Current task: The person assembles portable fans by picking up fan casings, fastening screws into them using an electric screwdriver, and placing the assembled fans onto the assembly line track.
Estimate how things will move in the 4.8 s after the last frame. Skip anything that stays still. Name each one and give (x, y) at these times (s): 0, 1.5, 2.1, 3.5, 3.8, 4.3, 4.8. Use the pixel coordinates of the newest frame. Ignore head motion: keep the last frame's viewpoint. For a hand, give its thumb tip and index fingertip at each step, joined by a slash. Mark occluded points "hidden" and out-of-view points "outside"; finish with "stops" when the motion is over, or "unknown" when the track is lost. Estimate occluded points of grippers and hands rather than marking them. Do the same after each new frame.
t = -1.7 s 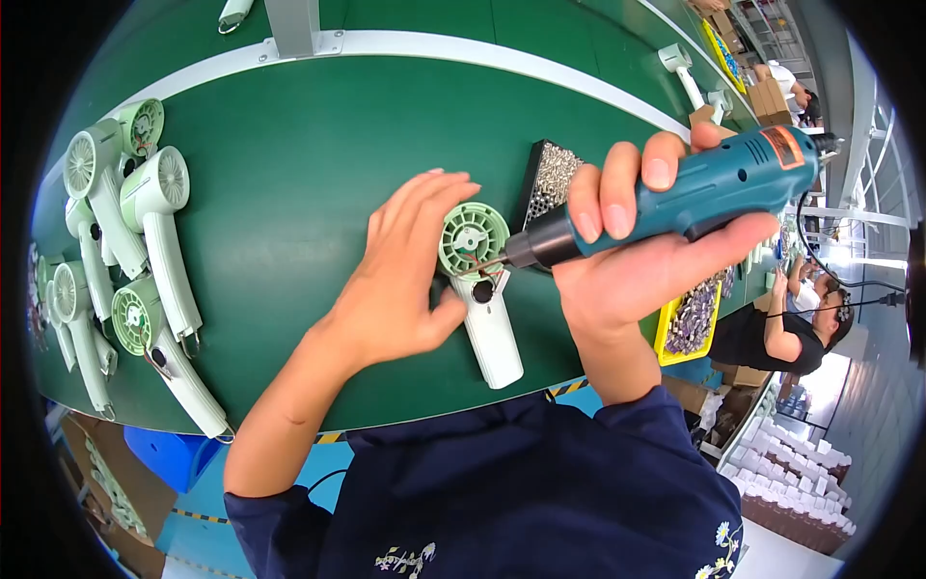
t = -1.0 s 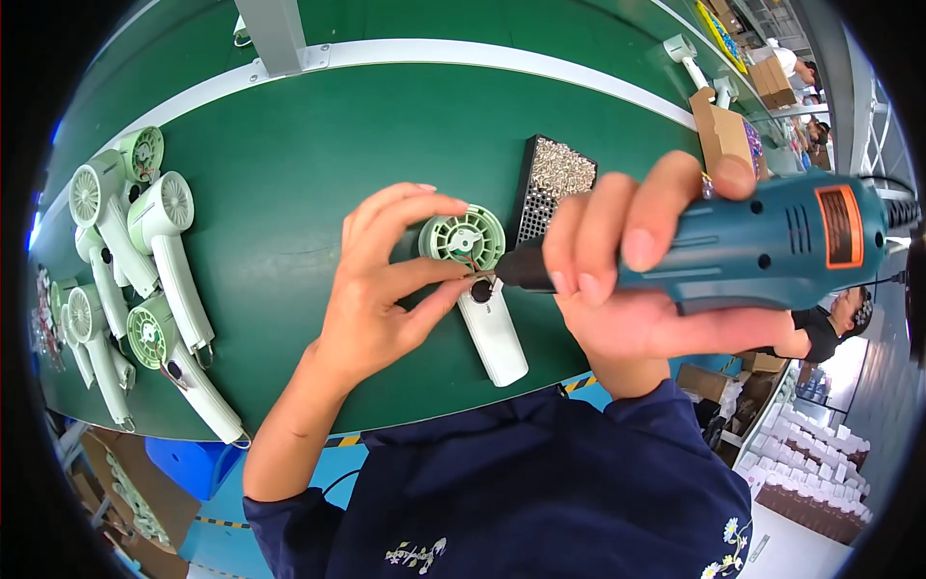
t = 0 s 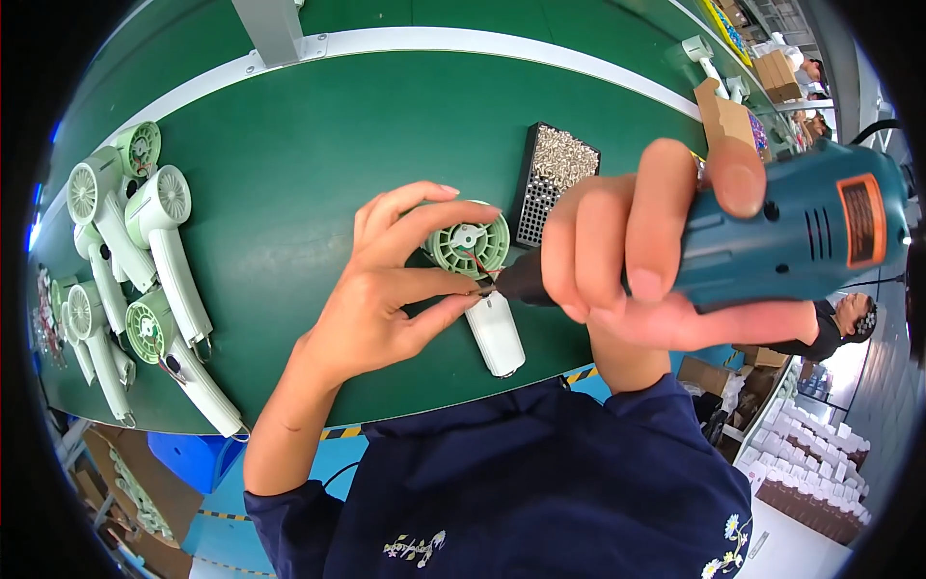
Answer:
teal electric screwdriver: (738, 239) (639, 315) (721, 231) (721, 222) (711, 257) (710, 207) (725, 235)
pale green handheld fan: (485, 294) (487, 291) (451, 270) (438, 231) (440, 219) (443, 200) (450, 189)
left hand: (460, 302)/(466, 285) (472, 274)/(477, 187) (477, 323)/(390, 245) (468, 281)/(449, 240) unknown
right hand: (801, 355)/(759, 167) (671, 416)/(587, 185) (747, 295)/(728, 181) (736, 295)/(714, 173) (629, 271)/(647, 180) (693, 256)/(663, 149) (743, 305)/(702, 170)

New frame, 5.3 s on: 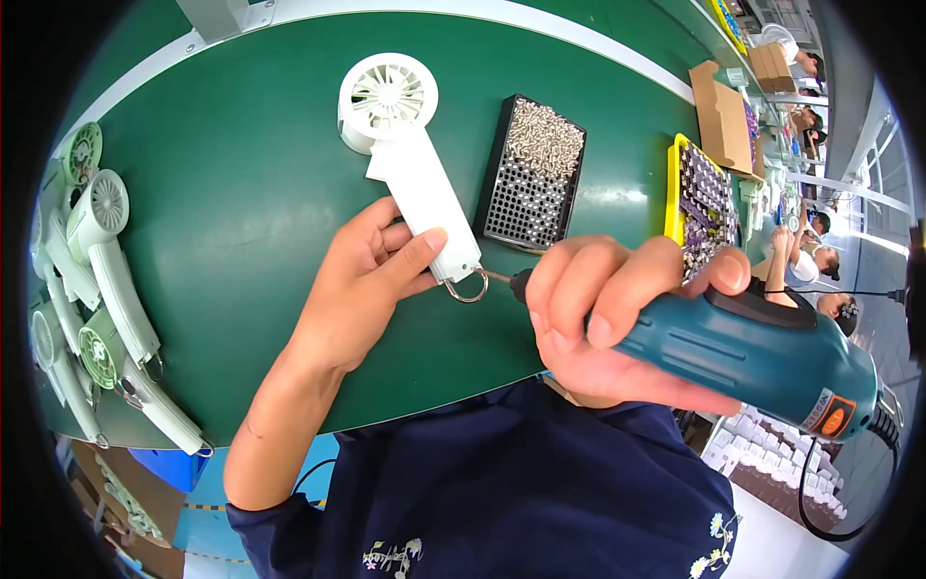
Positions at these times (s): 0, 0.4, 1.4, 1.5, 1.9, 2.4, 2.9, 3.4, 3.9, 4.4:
teal electric screwdriver: (716, 347) (706, 348) (630, 288) (658, 267) (722, 251) (708, 238) (721, 252) (753, 235) (722, 218) (742, 214)
pale green handheld fan: (412, 171) (410, 173) (438, 161) (437, 156) outside outside outside stops
pale green handheld fan: (110, 261) (110, 261) (110, 261) (110, 261) (110, 261) (110, 261) (110, 261) (155, 186) (267, 227) (377, 275)
left hand: (439, 228)/(445, 201) (443, 228)/(448, 203) (425, 229)/(427, 204) (413, 219)/(416, 197) outside outside (184, 220)/(114, 203) (161, 221)/(103, 170) (288, 270)/(218, 170) (356, 257)/(392, 238)
right hand: (730, 426)/(735, 269) (725, 425)/(715, 263) (606, 352)/(515, 241) (666, 335)/(604, 206) (727, 282)/(714, 206) (721, 280)/(682, 181) (750, 282)/(709, 193) (765, 275)/(739, 178) (746, 257)/(700, 168) (747, 277)/(704, 139)

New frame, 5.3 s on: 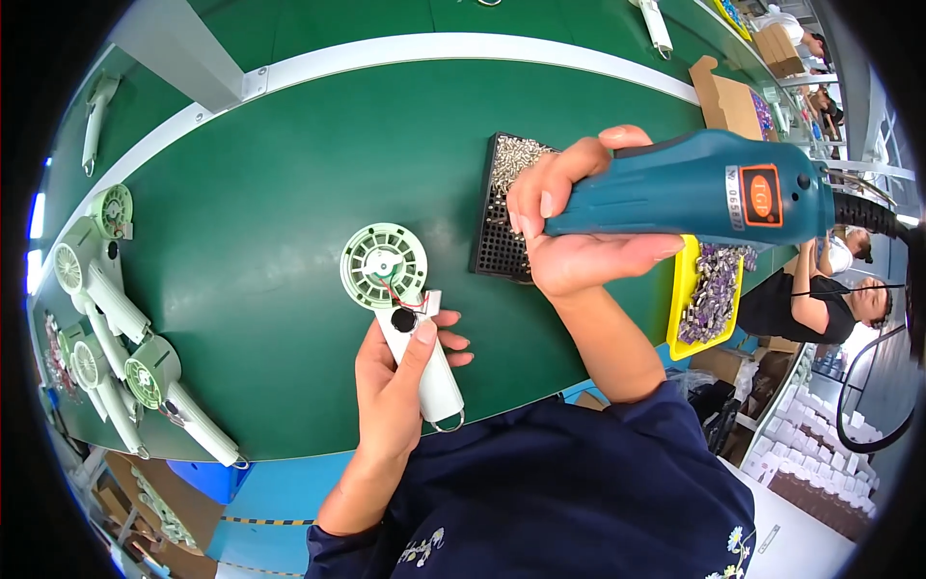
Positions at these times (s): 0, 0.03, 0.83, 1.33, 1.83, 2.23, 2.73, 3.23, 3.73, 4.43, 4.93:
teal electric screwdriver: (680, 191) (682, 191) (679, 201) (733, 230) (668, 197) (626, 173) (491, 96) (497, 88) (706, 191) (684, 213) (705, 256)
left hand: (427, 323)/(432, 300) (427, 323)/(432, 300) (433, 323)/(434, 291) (441, 318)/(442, 283) (444, 317)/(445, 280) unknown
right hand: (698, 274)/(597, 121) (701, 273)/(599, 120) (666, 296)/(552, 133) (785, 337)/(730, 101) (743, 330)/(621, 41) (707, 303)/(544, 27) (531, 289)/(362, 81) (494, 273)/(366, 88) (736, 278)/(647, 112) (696, 302)/(591, 129) (787, 378)/(676, 88)

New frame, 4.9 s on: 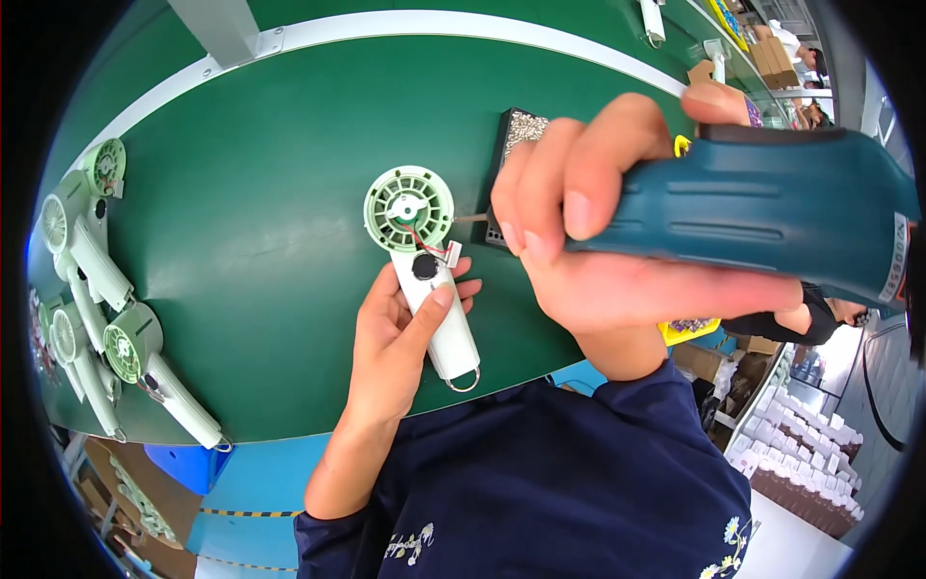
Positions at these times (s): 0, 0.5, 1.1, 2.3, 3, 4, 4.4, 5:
teal electric screwdriver: (731, 210) (708, 177) (525, 212) (712, 211) (758, 235) (435, 215) (357, 211) (745, 231)
pale green handheld fan: (425, 271) (428, 270) (420, 274) hidden (428, 270) (440, 318) (419, 313) (376, 218)
right hand: (797, 330)/(716, 67) (720, 340)/(567, 70) (495, 274)/(431, 158) (715, 290)/(652, 142) (784, 343)/(744, 110) (425, 309)/(337, 178) (387, 317)/(327, 169) (757, 270)/(734, 185)

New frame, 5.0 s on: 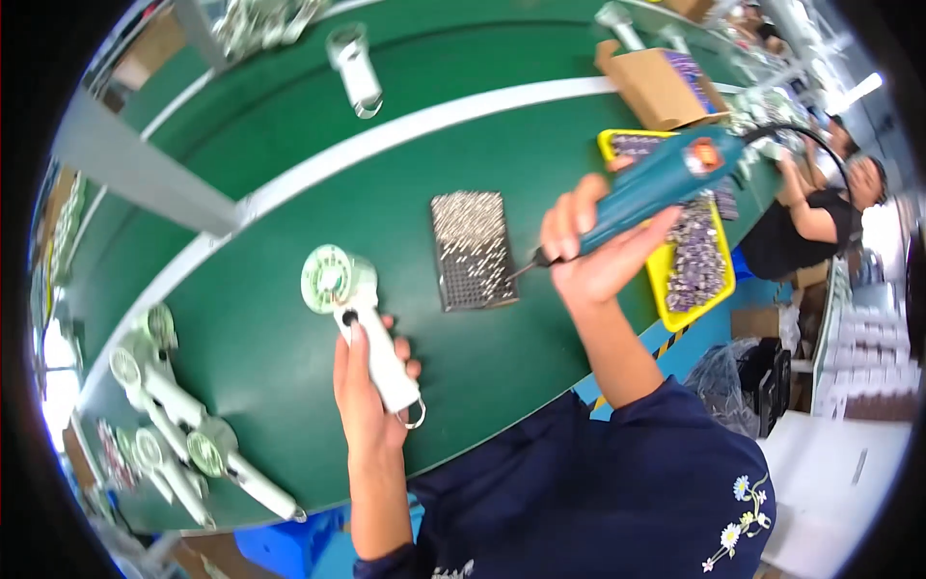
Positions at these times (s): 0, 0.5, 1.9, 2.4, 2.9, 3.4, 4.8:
teal electric screwdriver: (644, 191) (587, 199) (589, 289) (557, 318) (561, 308) (552, 306) (470, 218)
pale green handheld fan: (359, 324) (370, 319) (378, 304) (379, 303) (378, 302) (379, 301) (392, 305)
left hand: (350, 331)/(367, 313) (369, 335)/(390, 314) (411, 336)/(412, 305) (412, 335)/(413, 306) (412, 334)/(413, 307) (411, 332)/(413, 305) (463, 366)/(458, 355)
right hand: (681, 218)/(607, 160) (622, 248)/(524, 167) (682, 339)/(550, 232) (644, 369)/(501, 283) (646, 349)/(511, 255) (639, 343)/(503, 252) (558, 233)/(390, 252)

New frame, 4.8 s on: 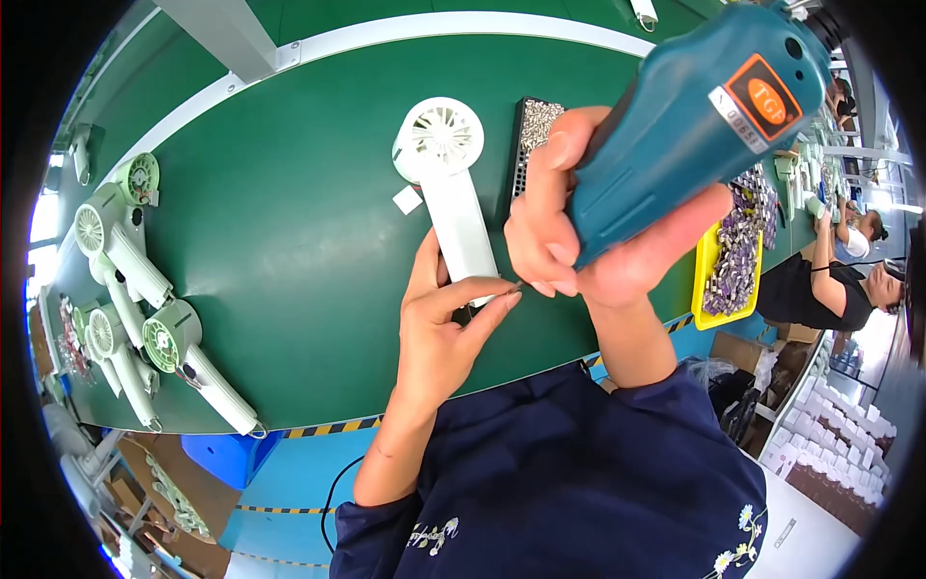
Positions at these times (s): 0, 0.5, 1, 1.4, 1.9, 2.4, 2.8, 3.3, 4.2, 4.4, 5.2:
teal electric screwdriver: (680, 138) (725, 292) (663, 398) (621, 364) (750, 244) (732, 215) (716, 198) (741, 196) (720, 162) (716, 162) (710, 168)
pale green handheld fan: (451, 200) (445, 199) (443, 196) (433, 200) (358, 37) outside outside stops
pale green handheld fan: (195, 366) (195, 366) (195, 366) (195, 366) (195, 366) (195, 366) (197, 360) (335, 306) (468, 271) stops
left hand: (509, 297)/(510, 284) (509, 299)/(504, 250) (497, 292)/(499, 243) (484, 294)/(482, 243) (387, 116)/(402, 76) outside (226, 356)/(174, 379) (349, 300)/(286, 238) (480, 275)/(457, 181) (488, 277)/(463, 181) (471, 255)/(445, 186)
right hand: (753, 205)/(542, 125) (761, 374)/(677, 245) (558, 388)/(565, 344) (547, 376)/(523, 330) (752, 282)/(719, 199) (762, 247)/(708, 161) (755, 219)/(688, 156) (767, 247)/(708, 141) (741, 228)/(656, 101) (732, 232)/(637, 102) (718, 237)/(632, 100)

